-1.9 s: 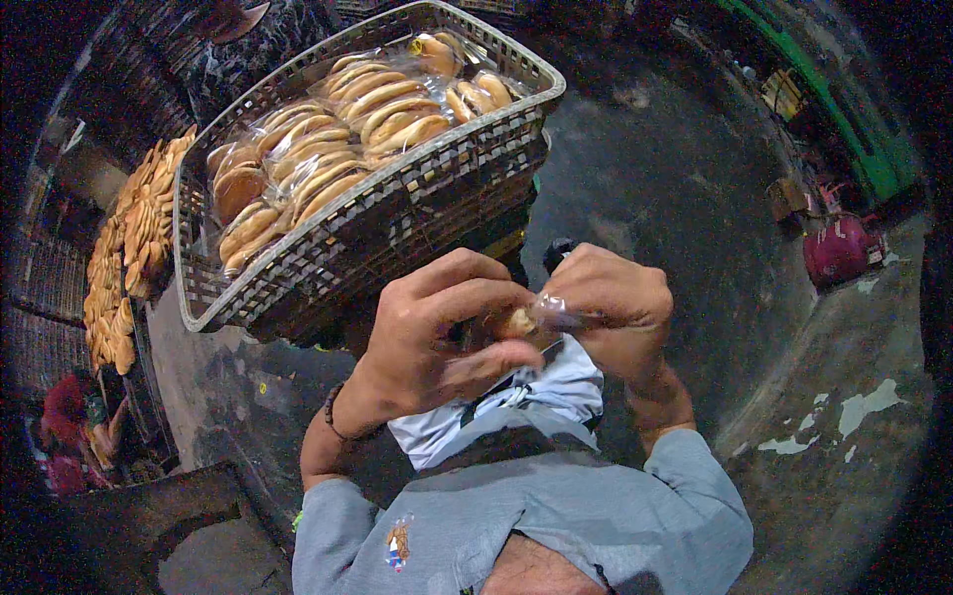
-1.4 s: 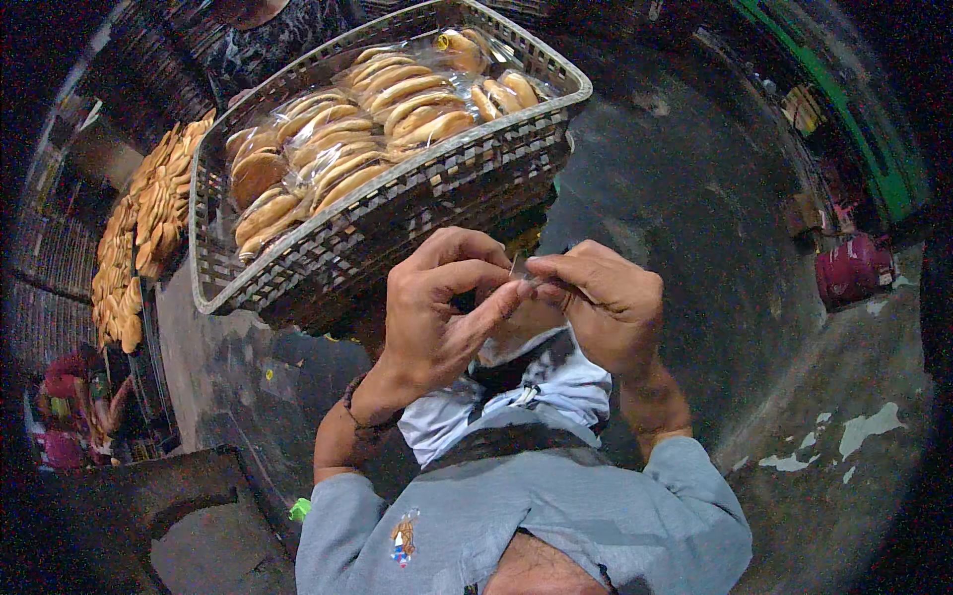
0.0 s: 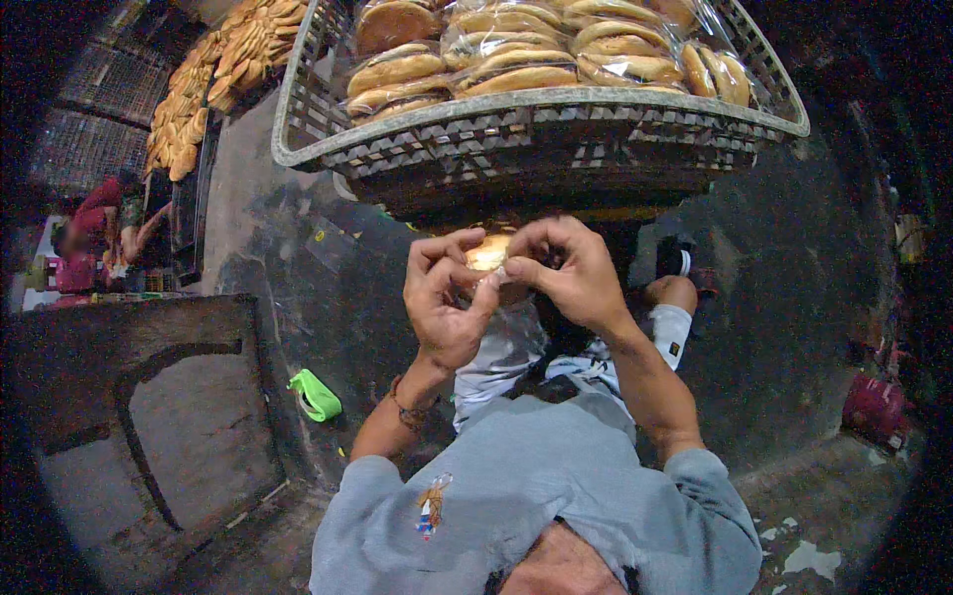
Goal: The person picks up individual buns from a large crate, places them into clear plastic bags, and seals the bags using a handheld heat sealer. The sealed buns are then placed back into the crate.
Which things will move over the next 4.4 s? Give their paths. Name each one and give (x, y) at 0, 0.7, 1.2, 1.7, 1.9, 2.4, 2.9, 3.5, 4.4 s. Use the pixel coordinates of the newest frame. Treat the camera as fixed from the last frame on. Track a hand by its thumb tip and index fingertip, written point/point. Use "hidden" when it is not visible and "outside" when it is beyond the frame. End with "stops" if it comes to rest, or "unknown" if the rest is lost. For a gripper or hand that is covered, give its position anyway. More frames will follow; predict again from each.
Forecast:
bun in clear plastic bag: (494, 259) (544, 242) (535, 276) (488, 283) (491, 283) (603, 262) (708, 209) (693, 228) outside
left hand: (499, 274)/(483, 278) (508, 186)/(541, 190) (515, 216)/(531, 223) (463, 219)/(489, 228) (465, 215)/(492, 226) (590, 197)/(608, 210) (705, 151)/(718, 156) (696, 163)/(709, 117) (552, 66)/(516, 6)
right hand: (511, 272)/(517, 252) (635, 224)/(648, 209) (686, 292)/(688, 292) (668, 282)/(669, 286) (671, 302)/(671, 305) (684, 301)/(685, 299) (783, 478)/(736, 311) (663, 270)/(721, 169) outside

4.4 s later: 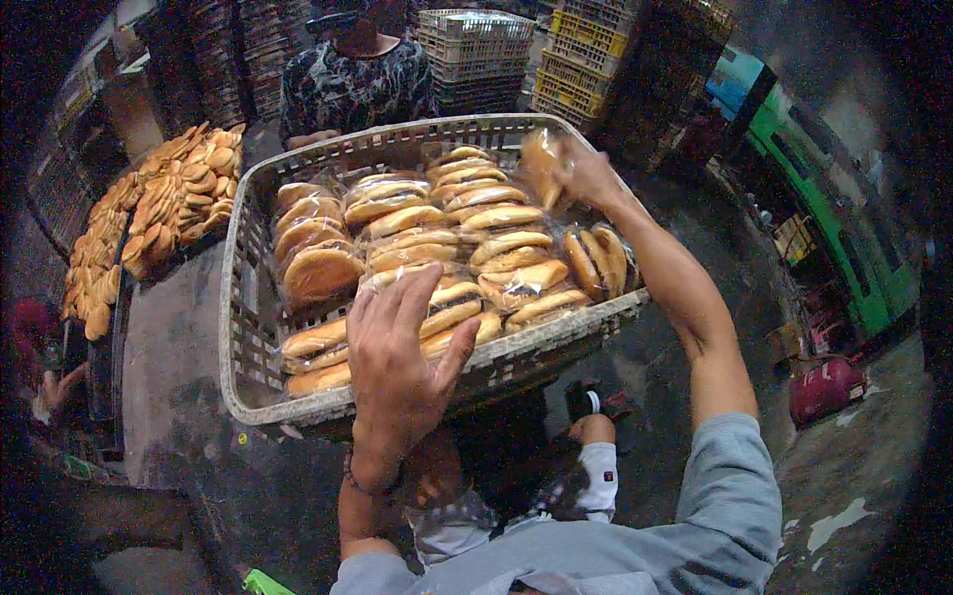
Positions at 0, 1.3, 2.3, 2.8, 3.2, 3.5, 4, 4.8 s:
bun in clear plastic bag: hidden (683, 333) (615, 385) (621, 391) (628, 398) (658, 425) (631, 464) (621, 488)
left hand: (466, 324)/(431, 268) (587, 300)/(568, 274) (642, 416)/(609, 333) (649, 425)/(620, 335) (640, 442)/(620, 345) (649, 476)/(670, 401) (625, 426)/(624, 413) (636, 469)/(639, 445)
right hand: (547, 175)/(556, 150) (776, 235)/(765, 202) (647, 395)/(647, 384) (654, 383)/(646, 383) (677, 403)/(699, 363) (648, 449)/(695, 373) (652, 453)/(662, 413) (647, 457)/(662, 444)

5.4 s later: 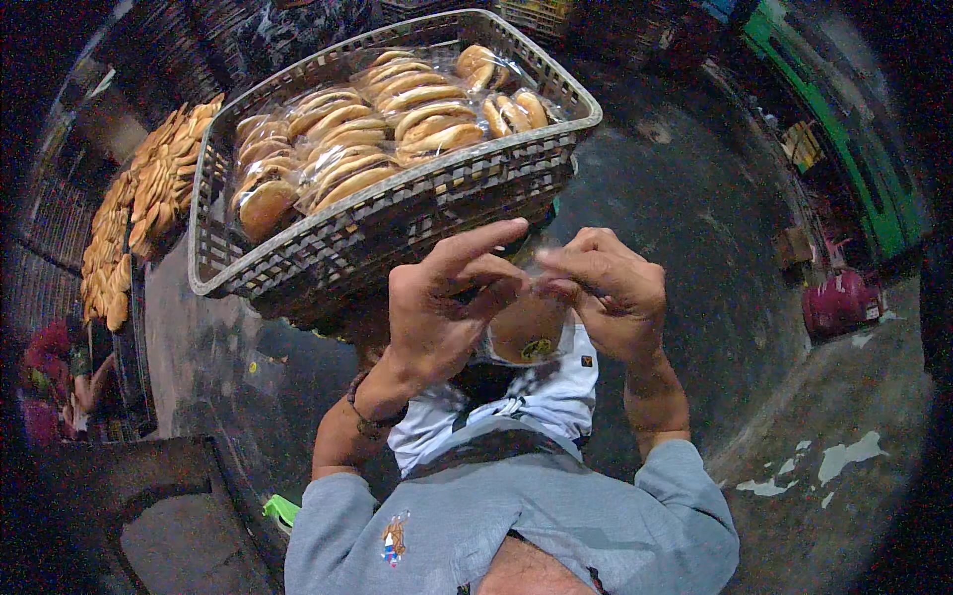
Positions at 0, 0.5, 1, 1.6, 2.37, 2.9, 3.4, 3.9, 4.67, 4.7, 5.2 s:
bun in clear plastic bag: (526, 321) (458, 320) (385, 308) (423, 326) (458, 321) (466, 360) (418, 379) (423, 377) (489, 255) (494, 243) (490, 245)
left hand: (517, 288)/(523, 236) (451, 258)/(435, 232) (394, 331)/(381, 307) (406, 339)/(401, 334) (435, 307)/(435, 305) (413, 312)/(438, 314) (363, 334)/(391, 335) (369, 326)/(396, 331) (453, 224)/(471, 229) (460, 213)/(477, 216) (458, 215)/(470, 167)
right hand: (553, 287)/(551, 274) (493, 271)/(476, 246) (420, 316)/(404, 305) (444, 322)/(446, 298) (477, 301)/(467, 306) (589, 309)/(591, 310) (573, 310)/(576, 313) (580, 333)/(582, 335) (630, 297)/(626, 252) (639, 310)/(630, 251) (545, 321)/(492, 189)

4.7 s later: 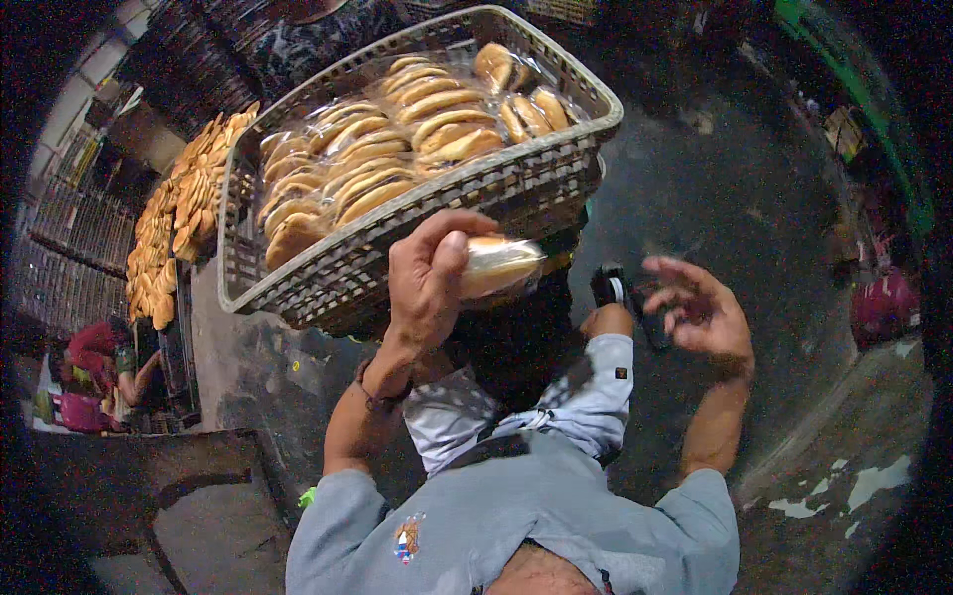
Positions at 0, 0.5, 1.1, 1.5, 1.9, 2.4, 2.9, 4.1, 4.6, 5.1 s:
bun in clear plastic bag: (497, 266) (422, 328) (417, 240) (385, 81) (472, 55) (470, 57) hidden (480, 66) stops
bagged bun with chocolate sprinkles: hidden hidden hidden hidden hidden hidden hidden (474, 225) (536, 254) (496, 263)
left hand: (459, 237)/(485, 234) (438, 251)/(455, 194) (391, 193)/(436, 178) (332, 229)/(380, 135) (349, 215)/(321, 187) (348, 223)/(327, 196) (350, 231)/(331, 203) (410, 240)/(423, 191) (405, 281)/(419, 260) (460, 289)/(466, 223)
right hand: (665, 329)/(659, 263) (528, 365)/(484, 214) (494, 274)/(493, 192) (473, 145)/(500, 46) (485, 47)/(514, 40) (490, 62)/(502, 51) (459, 51)/(455, 42) outside (635, 198)/(623, 200) (562, 299)/(569, 285)

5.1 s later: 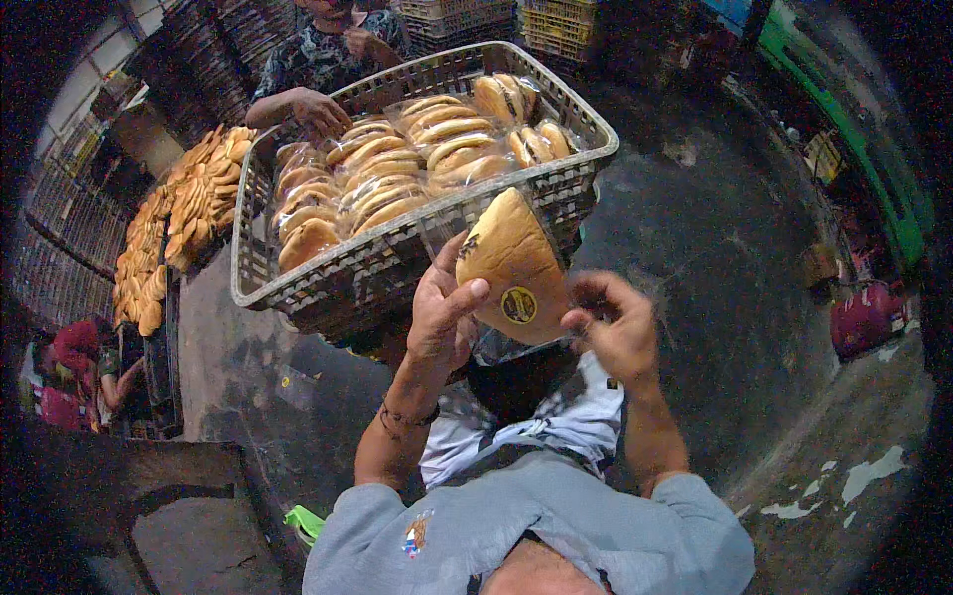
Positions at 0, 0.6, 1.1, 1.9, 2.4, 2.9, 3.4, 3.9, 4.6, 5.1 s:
bagged bun with chocolate sprinkles: (512, 268) (529, 281) (523, 267) (525, 339) (525, 358) (510, 352) (484, 338) (418, 319) (455, 331) (477, 378)
left hand: (487, 284)/(486, 232) (535, 327)/(514, 228) (529, 321)/(507, 229) (501, 294)/(515, 292) (523, 325)/(524, 318) (508, 327)/(507, 294) (470, 312)/(459, 297) (410, 343)/(403, 325) (441, 314)/(448, 312) (434, 334)/(458, 339)
right hand: (569, 301)/(573, 290) (586, 263)/(574, 273) (532, 300)/(577, 221) (535, 321)/(544, 287) (542, 343)/(528, 329) (533, 325)/(541, 310) (501, 316)/(482, 294) (435, 329)/(424, 317) (463, 310)/(460, 304) (619, 330)/(621, 330)

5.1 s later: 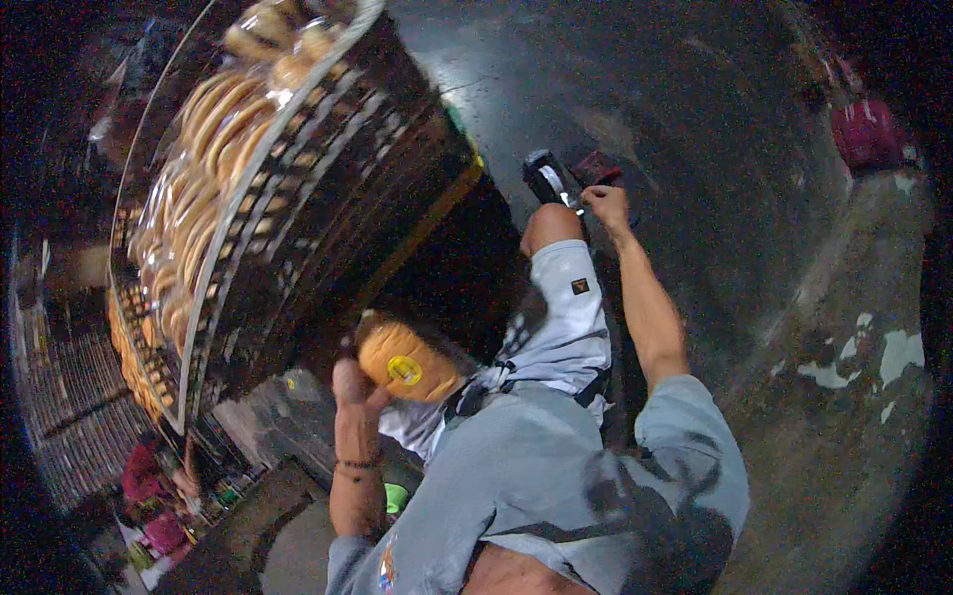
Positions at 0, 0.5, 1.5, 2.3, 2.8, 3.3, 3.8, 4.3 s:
bagged bun with chocolate sprinkles: (407, 360) (360, 400) (357, 317) (323, 331) (275, 281) (135, 70) (204, 94) (204, 94)
bun in clear plastic bag: hidden hidden hidden hidden hidden hidden (208, 86) (132, 116)
left hand: (346, 330)/(374, 318) (309, 375)/(333, 358) (280, 349)/(290, 304) (249, 406)/(207, 364) (191, 387)/(192, 336) (173, 336)/(138, 322) (194, 334)/(160, 318) (175, 323)/(141, 311)
right hand: (580, 193)/(582, 190) (562, 191)/(567, 193) (574, 253)/(530, 178) (333, 438)/(247, 413) (301, 391)/(225, 355) (139, 74)/(107, 67) (221, 72)/(208, 68) (139, 59)/(126, 65)

